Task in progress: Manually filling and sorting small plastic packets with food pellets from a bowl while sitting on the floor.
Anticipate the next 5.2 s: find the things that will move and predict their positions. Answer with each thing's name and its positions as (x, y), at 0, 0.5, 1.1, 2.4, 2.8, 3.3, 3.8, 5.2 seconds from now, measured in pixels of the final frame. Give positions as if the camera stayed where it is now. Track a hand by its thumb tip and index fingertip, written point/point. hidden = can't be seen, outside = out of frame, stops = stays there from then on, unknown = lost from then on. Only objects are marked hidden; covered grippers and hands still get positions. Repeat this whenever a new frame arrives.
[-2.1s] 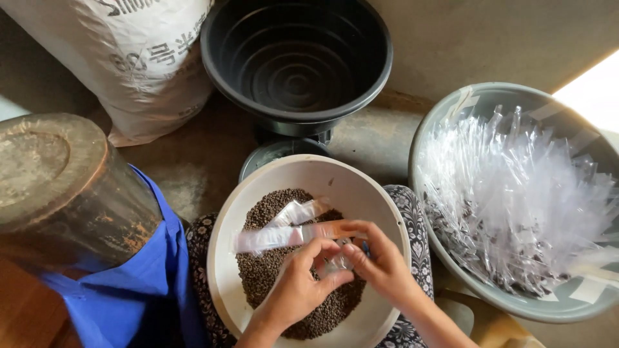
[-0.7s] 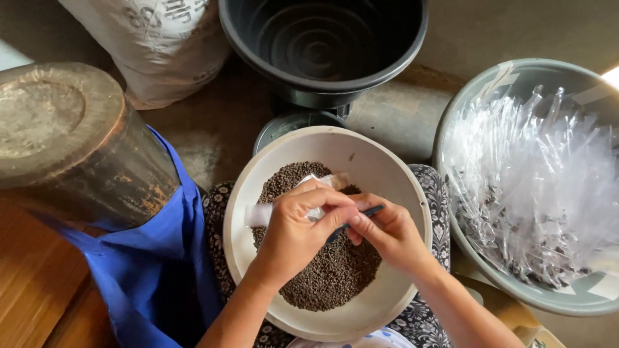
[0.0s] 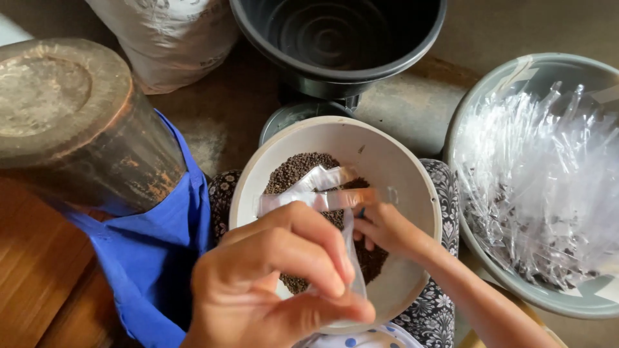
small blue measuring scoop: (360, 213) (382, 231) (397, 228) (378, 237) (373, 238) (490, 215) (445, 218) hidden
clear plastic packet: (352, 256) (341, 263) (348, 247) (350, 234) (343, 217) (429, 159) hidden hidden
clear plastic packet: hidden hidden hidden hidden hidden hidden (335, 203) (352, 237)
left hand: (370, 323)/(335, 294) (378, 274)/(359, 257) (383, 248)/(383, 214) (345, 227)/(343, 223) (342, 201)/(339, 206) (365, 150)/(363, 150) (371, 204)/(371, 203) (367, 228)/(344, 215)
right hand: (356, 226)/(357, 234) (376, 226)/(376, 238) (381, 234)/(373, 230) (358, 243)/(351, 252) (351, 235)/(348, 236) (470, 202)/(466, 203) (469, 194)/(442, 199) (339, 256)/(336, 233)

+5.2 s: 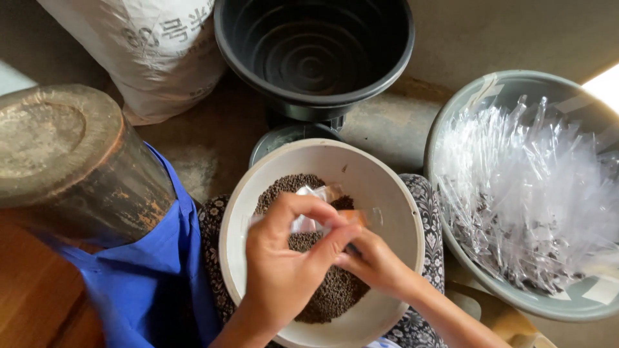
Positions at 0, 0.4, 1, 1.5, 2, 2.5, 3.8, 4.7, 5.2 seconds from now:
small blue measuring scoop: hidden (424, 219) (357, 241) (430, 220) (485, 205) (362, 233) hidden (366, 226) (384, 237)
clear plastic packet: (344, 242) (361, 218) (332, 238) (350, 252) (454, 160) hidden hidden hidden hidden
clear plastic packet: hidden hidden hidden hidden (316, 216) (296, 229) (344, 249) (345, 237) (353, 235)
left hand: (356, 230)/(333, 218) (323, 214)/(324, 222) (334, 225)/(332, 215) (350, 229)/(352, 234) (367, 229)/(375, 211) (360, 211)/(363, 213) (373, 247)/(364, 222) (343, 223)/(341, 212) (367, 249)/(365, 235)
right hand: (334, 261)/(331, 239) (399, 226)/(396, 224) (341, 250)/(336, 251) (354, 239)/(346, 238) (473, 200)/(477, 205) (367, 225)/(360, 193) (347, 264)/(338, 233) (350, 231)/(346, 232) (362, 236)/(358, 212)

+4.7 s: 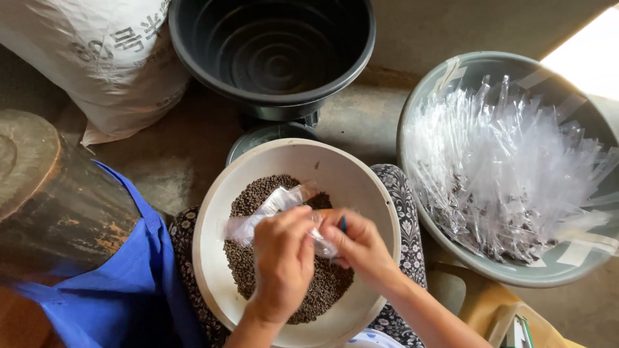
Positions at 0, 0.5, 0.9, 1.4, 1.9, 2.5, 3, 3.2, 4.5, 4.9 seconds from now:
small blue measuring scoop: (342, 226) (361, 236) (402, 235) (471, 191) (423, 208) (345, 236) (387, 205) (403, 193) (352, 241) (462, 201)
clear plastic packet: (320, 240) (330, 236) (337, 184) hidden hidden hidden hidden hidden hidden hidden
clear plastic packet: hidden hidden hidden (289, 226) (300, 245) (295, 281) (323, 248) (348, 226) (320, 222) (425, 161)
left hand: (317, 226)/(312, 216) (344, 250)/(341, 236) (281, 159)/(279, 152) (335, 223)/(344, 216) (325, 251)/(323, 241) (344, 287)/(325, 273) (329, 240)/(313, 223) (324, 252)/(331, 272) (314, 205)/(316, 207) (352, 206)/(353, 197)
right hand: (327, 233)/(323, 234) (338, 237)/(334, 213) (386, 234)/(381, 230) (460, 187)/(443, 189) (305, 247)/(299, 241) (339, 227)/(339, 245) (313, 267)/(306, 240) (384, 198)/(380, 198) (330, 236)/(328, 238) (446, 190)/(444, 196)

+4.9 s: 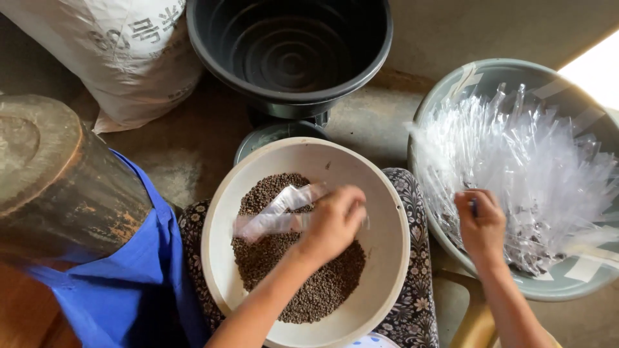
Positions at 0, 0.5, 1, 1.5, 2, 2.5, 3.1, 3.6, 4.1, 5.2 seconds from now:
small blue measuring scoop: (474, 207) (385, 230) (389, 222) (393, 212) (404, 214) (365, 224) (378, 236) (356, 266) (401, 258) (348, 235)
clear plastic packet: hidden (315, 225) (280, 301) (318, 262) (349, 253) (341, 236) (347, 245) (309, 222) (346, 190) hidden
left hand: (362, 208)/(363, 199) (342, 221)/(343, 219) (317, 282)/(263, 269) (356, 263)/(338, 240) (342, 257)/(347, 275) (328, 252)/(339, 237) (342, 253)/(335, 251) (286, 193)/(293, 199) (331, 150)/(334, 153) (335, 214)/(337, 205)
right hand: (458, 195)/(456, 201) (392, 213)/(377, 203) (330, 266)/(326, 272) (385, 215)/(372, 221) (388, 222)/(382, 217) (351, 228)/(344, 204) (363, 241)/(352, 240) (332, 259)/(331, 261) (368, 249)/(359, 249) (342, 234)/(335, 203)

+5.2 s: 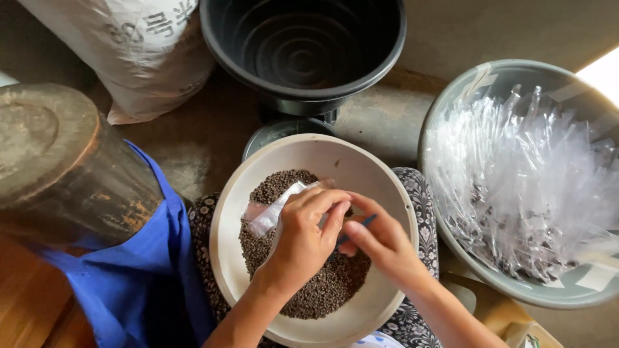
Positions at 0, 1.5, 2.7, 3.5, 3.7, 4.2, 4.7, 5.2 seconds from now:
small blue measuring scoop: (356, 230) hidden (382, 259) (496, 212) (506, 207) (449, 215) (369, 227) (367, 249)
clear plastic packet: (285, 232) (345, 244) (345, 259) (471, 177) hidden hidden hidden hidden
clear plastic packet: hidden hidden hidden (307, 217) (297, 219) (315, 235) (297, 273) (317, 239)
left hand: (346, 207)/(348, 198) (379, 262)/(355, 202) (339, 242)/(334, 239) (366, 216)/(371, 211) (363, 205)/(363, 206) (339, 254)/(319, 250) (352, 286)/(336, 274) (342, 238)/(311, 217)
right hand: (351, 228)/(344, 198) (348, 251)/(340, 244) (365, 257)/(362, 273) (483, 204)/(485, 208) (498, 200)/(480, 203) (330, 228)/(324, 226) (366, 209)/(360, 230) (320, 271)/(323, 262)

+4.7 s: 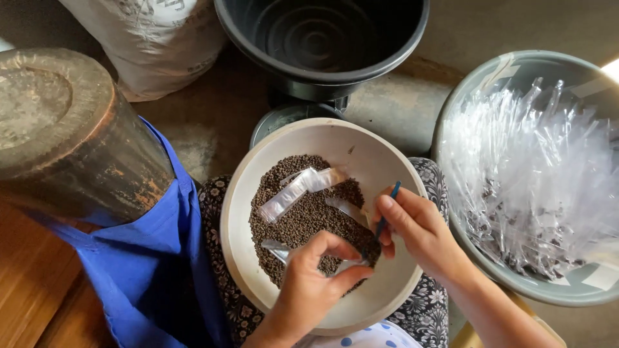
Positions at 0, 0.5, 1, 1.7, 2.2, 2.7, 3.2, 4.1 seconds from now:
small blue measuring scoop: (385, 217) (382, 240) (380, 262) (394, 216) (384, 252) (506, 206) (366, 206) hidden
clear plastic packet: (309, 261) (332, 228) (338, 221) (367, 225) (332, 210) (475, 171) hidden hidden
clear plastic packet: (346, 210) (346, 210) (346, 210) (346, 210) (346, 210) (334, 214) (352, 240) (354, 230)
left hand: (366, 275)/(352, 263) (368, 225)/(338, 202) (325, 194)/(327, 192) (366, 244)/(362, 231) (297, 156)/(302, 168) (352, 248)/(359, 251) (368, 283)/(341, 265) (373, 217)/(355, 192)
right hand: (383, 200)/(376, 220) (332, 260)/(335, 252) (366, 255)/(353, 250) (372, 219)/(371, 217) (362, 246)/(359, 251) (498, 205)/(486, 201) (357, 218)/(351, 214) (338, 261)/(336, 260)

